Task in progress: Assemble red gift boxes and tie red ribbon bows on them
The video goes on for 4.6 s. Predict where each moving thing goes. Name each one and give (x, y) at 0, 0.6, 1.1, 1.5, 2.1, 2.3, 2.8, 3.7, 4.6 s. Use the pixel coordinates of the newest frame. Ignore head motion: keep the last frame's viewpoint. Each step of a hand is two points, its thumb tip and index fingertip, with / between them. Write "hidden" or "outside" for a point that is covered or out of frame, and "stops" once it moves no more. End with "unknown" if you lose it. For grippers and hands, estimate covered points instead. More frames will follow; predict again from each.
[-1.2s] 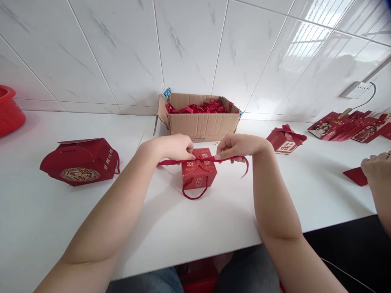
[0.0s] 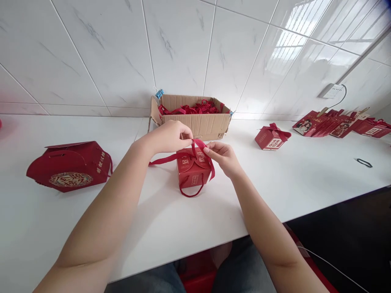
small red gift box with cord handle: (194, 169) (194, 169) (194, 169) (196, 170) (200, 175) (200, 175) (199, 174) (201, 170) (202, 168)
left hand: (194, 144)/(191, 147) (199, 140)/(201, 141) (194, 151)/(193, 143) (190, 156)/(187, 157) (191, 163)/(187, 160) (194, 150)/(199, 149) (201, 139)/(196, 135) (199, 148)/(198, 150) (203, 157)/(198, 152)
right hand: (205, 149)/(203, 152) (202, 149)/(198, 148) (198, 151)/(198, 154) (200, 152)/(200, 155) (199, 151)/(197, 152) (199, 154)/(197, 154) (198, 153)/(197, 160) (202, 149)/(200, 149) (204, 149)/(204, 153)

